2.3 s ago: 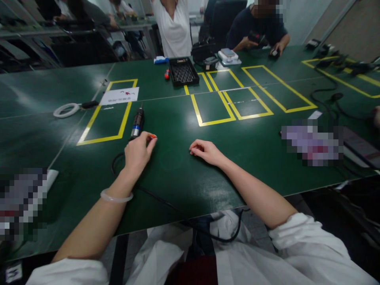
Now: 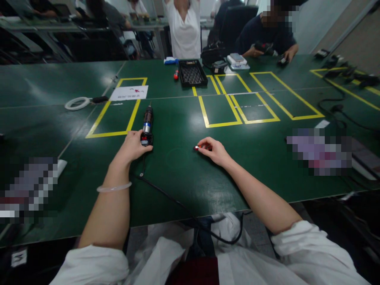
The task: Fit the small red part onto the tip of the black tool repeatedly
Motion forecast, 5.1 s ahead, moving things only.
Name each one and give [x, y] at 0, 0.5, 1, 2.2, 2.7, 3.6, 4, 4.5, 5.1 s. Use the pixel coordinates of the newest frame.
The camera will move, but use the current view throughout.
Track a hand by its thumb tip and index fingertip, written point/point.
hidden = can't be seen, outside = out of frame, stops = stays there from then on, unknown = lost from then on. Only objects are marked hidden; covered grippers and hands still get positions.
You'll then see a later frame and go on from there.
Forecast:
black electric screwdriver with blue band: [147, 127] [189, 133] [195, 136] [167, 129] [117, 124] stops
small red part: [197, 148] [198, 148] [196, 150] [162, 145] [115, 139] [132, 131] [193, 151] stops
left hand: [154, 147]/[147, 135] [189, 156]/[188, 138] [194, 158]/[193, 139] [166, 145]/[159, 133] [122, 139]/[111, 132] [141, 133]/[139, 130] [195, 151]/[192, 150] [191, 149]/[192, 152] [196, 157]/[193, 153]

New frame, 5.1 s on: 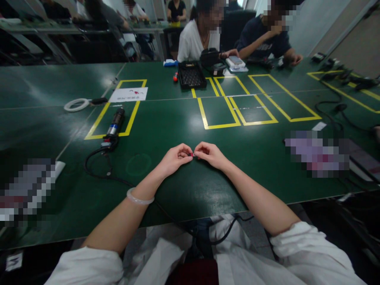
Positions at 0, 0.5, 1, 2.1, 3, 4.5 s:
black electric screwdriver with blue band: [115, 127] [115, 127] [115, 127] [120, 126] [193, 137] [184, 132]
small red part: [194, 154] [192, 154] [192, 155] [193, 153] [195, 152] [181, 150]
left hand: [195, 159]/[192, 154] [194, 157]/[190, 153] [194, 159]/[192, 154] [132, 143]/[117, 135] [196, 159]/[191, 141] [185, 152]/[182, 135]

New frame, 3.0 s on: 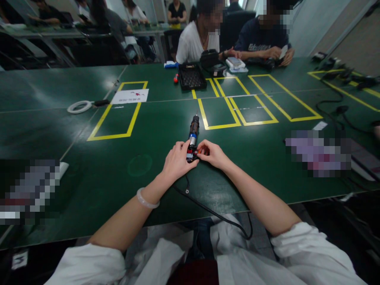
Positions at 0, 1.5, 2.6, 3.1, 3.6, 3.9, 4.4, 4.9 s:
black electric screwdriver with blue band: [193, 138] [184, 133] [114, 126] stops
small red part: [195, 153] [182, 151] [118, 139] [128, 132] [194, 152] stops
left hand: [196, 160]/[191, 141] [186, 152]/[182, 136] [124, 141]/[112, 136] [133, 135]/[130, 132] [195, 152]/[193, 152] [194, 152]/[193, 153] stops

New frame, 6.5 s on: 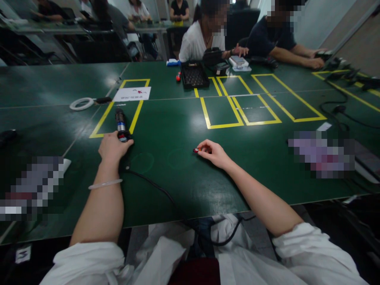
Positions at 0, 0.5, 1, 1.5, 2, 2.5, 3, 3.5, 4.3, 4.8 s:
black electric screwdriver with blue band: [122, 127] [167, 129] [196, 137] [196, 138] [196, 134] [166, 126] [120, 122] stops
small red part: [195, 150] [197, 149] [197, 152] [195, 152] [194, 150] [162, 142] [119, 136] [119, 135] [196, 150] [195, 151]
left hand: [134, 140]/[121, 135] [172, 147]/[163, 134] [195, 158]/[193, 141] [195, 158]/[193, 140] [198, 152]/[192, 136] [167, 143]/[161, 129] [126, 134]/[116, 127] [123, 137]/[115, 133] [199, 150]/[197, 149] [196, 149]/[195, 151]

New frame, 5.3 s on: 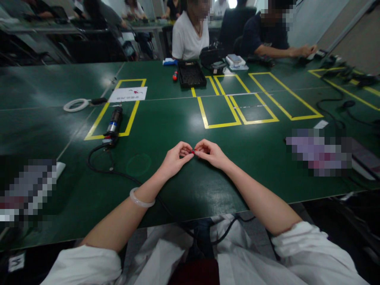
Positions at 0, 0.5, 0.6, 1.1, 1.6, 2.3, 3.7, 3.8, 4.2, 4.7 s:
black electric screwdriver with blue band: [113, 126] [113, 126] [113, 126] [113, 126] [113, 125] [124, 126] [195, 138] [196, 137] [197, 135] [186, 131]
small red part: [194, 151] [193, 152] [193, 152] [195, 151] [193, 152] [193, 152] [196, 151] [196, 151] [197, 150] [184, 147]
left hand: [195, 155]/[192, 151] [194, 155]/[192, 152] [194, 155]/[192, 151] [192, 152]/[190, 149] [123, 140]/[106, 132] [134, 141]/[122, 133] [194, 158]/[193, 140] [194, 157]/[192, 139] [199, 152]/[193, 138] [187, 149]/[181, 134]
right hand: [195, 153]/[196, 151] [195, 156]/[194, 151] [196, 155]/[195, 151] [196, 155]/[195, 151] [195, 155]/[196, 152] [196, 154]/[196, 151] [197, 153]/[198, 151] [196, 153]/[199, 150] [201, 146]/[202, 150] [201, 146]/[201, 147]

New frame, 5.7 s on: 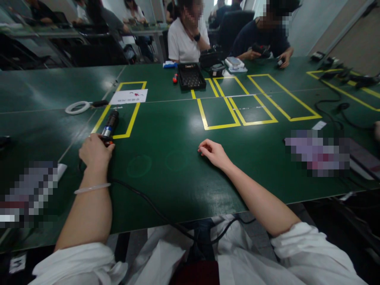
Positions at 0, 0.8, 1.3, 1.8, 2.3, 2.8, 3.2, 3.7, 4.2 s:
small red part: [108, 143] [134, 132] [193, 151] stops
left hand: [114, 143]/[101, 138] [135, 133]/[136, 130] [194, 152]/[194, 150] [194, 152]/[193, 152] [196, 155]/[193, 152] [195, 156]/[192, 150] [195, 155]/[193, 152] [144, 134]/[137, 128] [121, 143]/[105, 140]
right hand: [200, 148]/[200, 149] [199, 149]/[198, 151] [195, 156]/[193, 149] stops

